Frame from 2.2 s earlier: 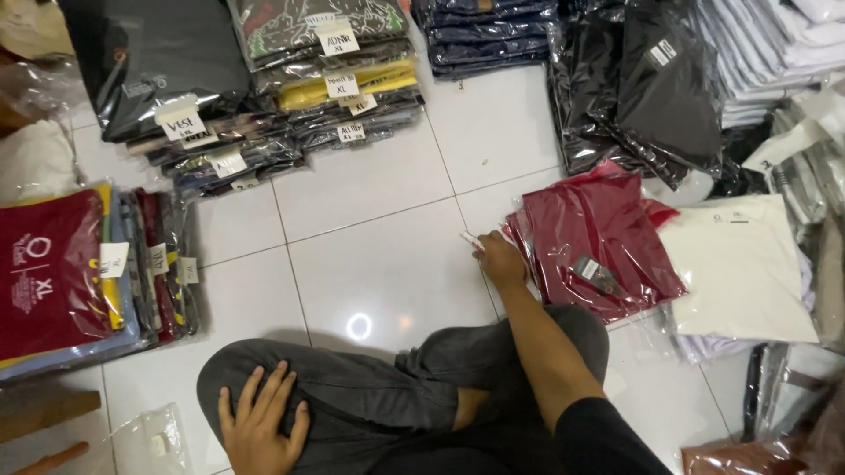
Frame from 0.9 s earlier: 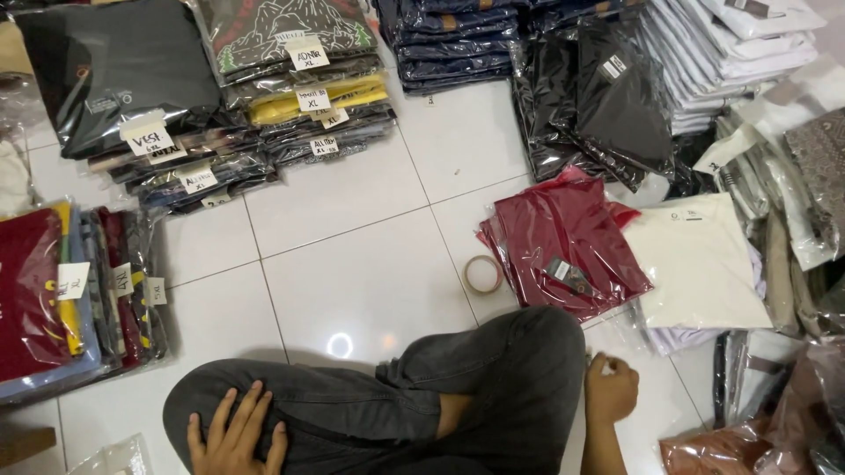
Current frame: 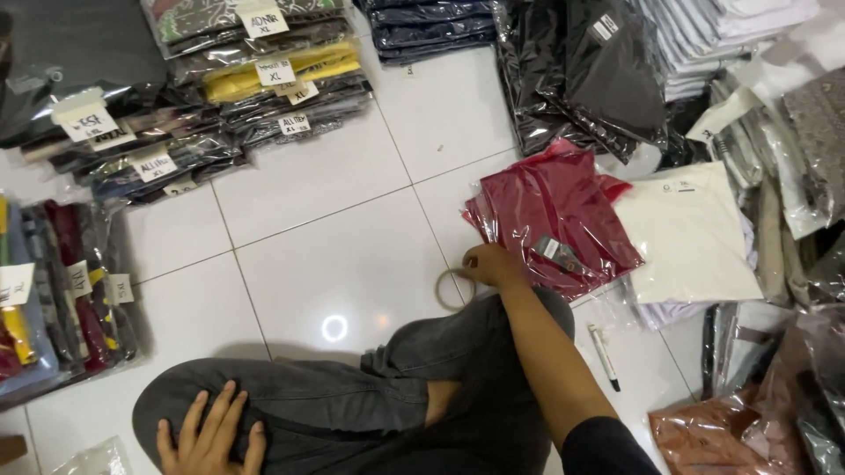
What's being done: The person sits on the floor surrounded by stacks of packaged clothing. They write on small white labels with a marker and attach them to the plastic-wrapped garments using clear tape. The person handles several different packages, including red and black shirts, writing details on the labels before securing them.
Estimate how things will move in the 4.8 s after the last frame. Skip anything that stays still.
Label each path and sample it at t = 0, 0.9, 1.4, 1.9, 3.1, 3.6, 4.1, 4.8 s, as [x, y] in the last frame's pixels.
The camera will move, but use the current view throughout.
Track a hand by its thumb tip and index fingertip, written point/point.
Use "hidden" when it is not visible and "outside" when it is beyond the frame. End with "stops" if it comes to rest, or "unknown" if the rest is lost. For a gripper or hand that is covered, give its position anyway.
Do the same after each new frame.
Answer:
roll of clear tape: [456, 289] [503, 276] stops
stack of plastic-wrapped maroon shirts: [554, 224] [513, 227] [370, 248] [368, 241] [376, 240] [331, 218] [341, 235] [362, 245]
left hand: [261, 428]/[243, 398] [263, 422]/[246, 392] [257, 423]/[241, 394] [253, 418]/[240, 396] [326, 269]/[324, 275] [342, 301]/[341, 307] [302, 275]/[272, 274] [328, 265]/[322, 259]
right hand: [456, 274]/[468, 264] [482, 241]/[486, 231] [374, 297]/[362, 279] [383, 289]/[362, 275] [439, 238]/[454, 231] [417, 191]/[444, 170] [388, 278]/[406, 271] [407, 268]/[427, 253]

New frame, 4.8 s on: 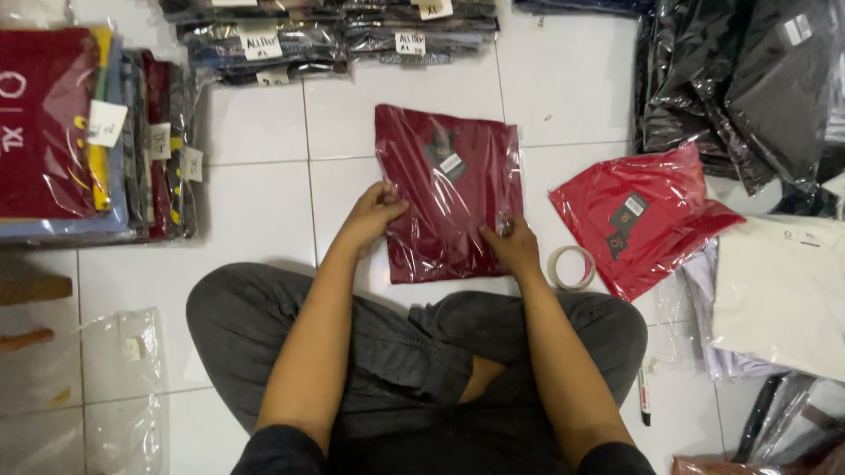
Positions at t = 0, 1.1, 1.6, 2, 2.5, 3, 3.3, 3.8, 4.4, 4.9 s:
white marker pen: [643, 392] [643, 392] [643, 392] [643, 392] [643, 392] [647, 386] [656, 392] [657, 395] [702, 394] [452, 236]
stack of plastic-wrapped maroon shirts: [449, 194] [451, 197] [438, 183] [447, 187] [447, 187] [447, 187] [447, 187] [442, 173] [431, 149] [423, 138]
left hand: [408, 205]/[402, 196] [407, 236]/[394, 234] [407, 217]/[368, 191] [434, 256]/[417, 210] [432, 273]/[436, 211] [448, 262]/[490, 261] [460, 258]/[487, 246] [457, 265]/[483, 261] [455, 244]/[484, 231] [411, 246]/[413, 234]
right hand: [481, 231]/[502, 222] [505, 236]/[525, 225] [466, 241]/[506, 194] [458, 277]/[481, 215] [489, 250]/[509, 215] [631, 394]/[654, 395] [651, 402]/[657, 398] [628, 390]/[650, 394] [677, 382]/[691, 387] [452, 255]/[449, 244]

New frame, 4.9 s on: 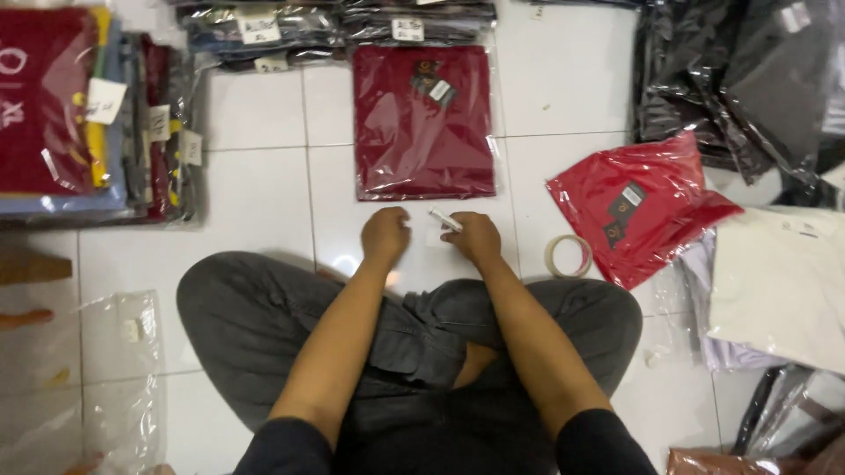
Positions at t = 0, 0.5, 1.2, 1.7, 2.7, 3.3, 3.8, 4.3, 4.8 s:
white marker pen: [448, 222] [483, 200] [517, 243] [459, 246] [453, 251] [507, 229] [502, 232] [501, 231] [519, 209]
small white paper label: hidden [439, 226] [444, 227] [444, 227] [444, 227] [444, 227] [444, 227] [443, 227] [432, 180]
black marker cap: hidden hidden [468, 253] [435, 205] [459, 225] [559, 232] [546, 242] [542, 238] [573, 233]
left hand: [406, 232]/[408, 221] [428, 238]/[428, 220] [464, 249]/[458, 273] [430, 206]/[435, 190] [450, 225]/[461, 211] [436, 240]/[436, 226] [437, 234]/[437, 221] [433, 232]/[433, 223] [423, 192]/[424, 178]
right hand: [448, 241]/[444, 230] [468, 190]/[472, 191] [484, 228]/[478, 248] [450, 247]/[461, 264] [438, 257]/[452, 274] [485, 218]/[474, 223] [474, 226]/[467, 224] [472, 225]/[466, 222] [490, 200]/[482, 199]

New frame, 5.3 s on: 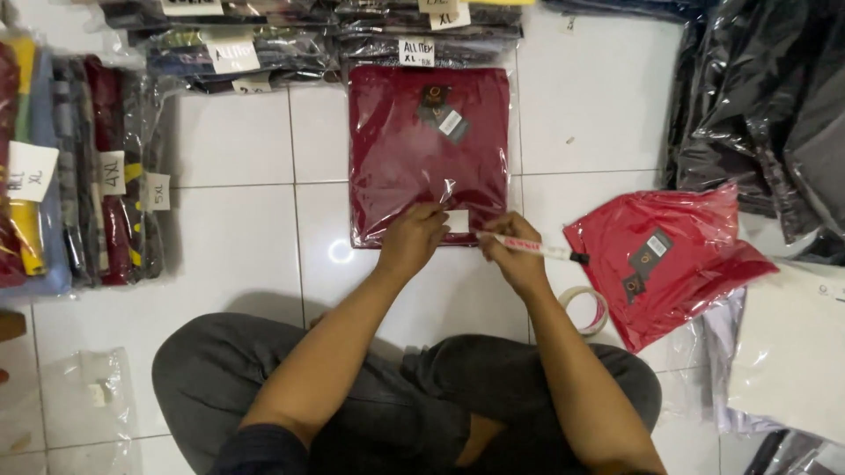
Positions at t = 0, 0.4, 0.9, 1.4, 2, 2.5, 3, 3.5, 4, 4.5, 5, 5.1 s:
white marker pen: [531, 247] [502, 227] [497, 226] [494, 225] [499, 224] [494, 226] [495, 228] [494, 230] [495, 230] [508, 235] [503, 229] [502, 228]
black marker cap: [580, 257] [547, 229] [541, 226] [535, 228] [541, 220] [534, 226] [534, 230] [532, 230] [531, 227] [549, 241] [543, 230] [543, 230]
right hand: [483, 240]/[486, 226] [461, 228]/[462, 220] [457, 224]/[462, 225] [455, 221]/[462, 223] [459, 224]/[465, 228] [455, 223]/[461, 224] [457, 222]/[463, 226] [453, 226]/[462, 233] [455, 230]/[465, 235] [465, 225]/[473, 228] stops

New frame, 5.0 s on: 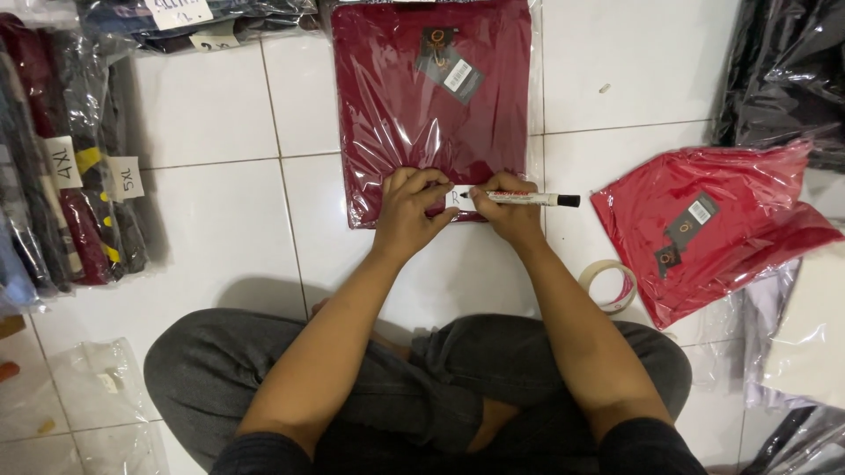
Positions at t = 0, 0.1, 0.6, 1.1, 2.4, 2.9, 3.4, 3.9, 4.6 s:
black marker cap: [568, 201] [567, 201] [562, 199] [574, 196] [585, 196] [589, 200] [570, 199] [561, 199] [564, 202]

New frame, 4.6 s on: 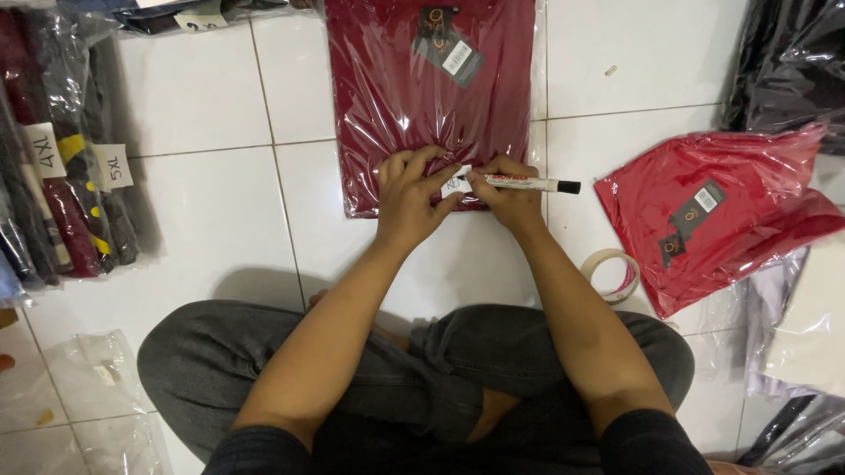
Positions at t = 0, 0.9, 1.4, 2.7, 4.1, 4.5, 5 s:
white marker pen: [519, 183] [518, 186] [559, 173] [501, 204] [525, 181] [520, 177] [516, 177]
small white paper label: [456, 182] [456, 181] [455, 177] [458, 172] [443, 172] stops
black marker cap: [569, 187] [564, 189] [617, 178] [509, 252] [580, 187] [573, 183] [567, 182]
left hand: [458, 196]/[460, 167] [460, 195]/[459, 165] [465, 202]/[451, 158] [455, 192]/[453, 161] [444, 190]/[457, 159] [444, 193]/[459, 157] [446, 195]/[452, 139]
right hand: [472, 177]/[480, 178] [468, 182]/[478, 186] [508, 159]/[514, 171] [469, 169]/[472, 164] [474, 178]/[474, 168] [468, 170]/[474, 167] [465, 174]/[470, 173]

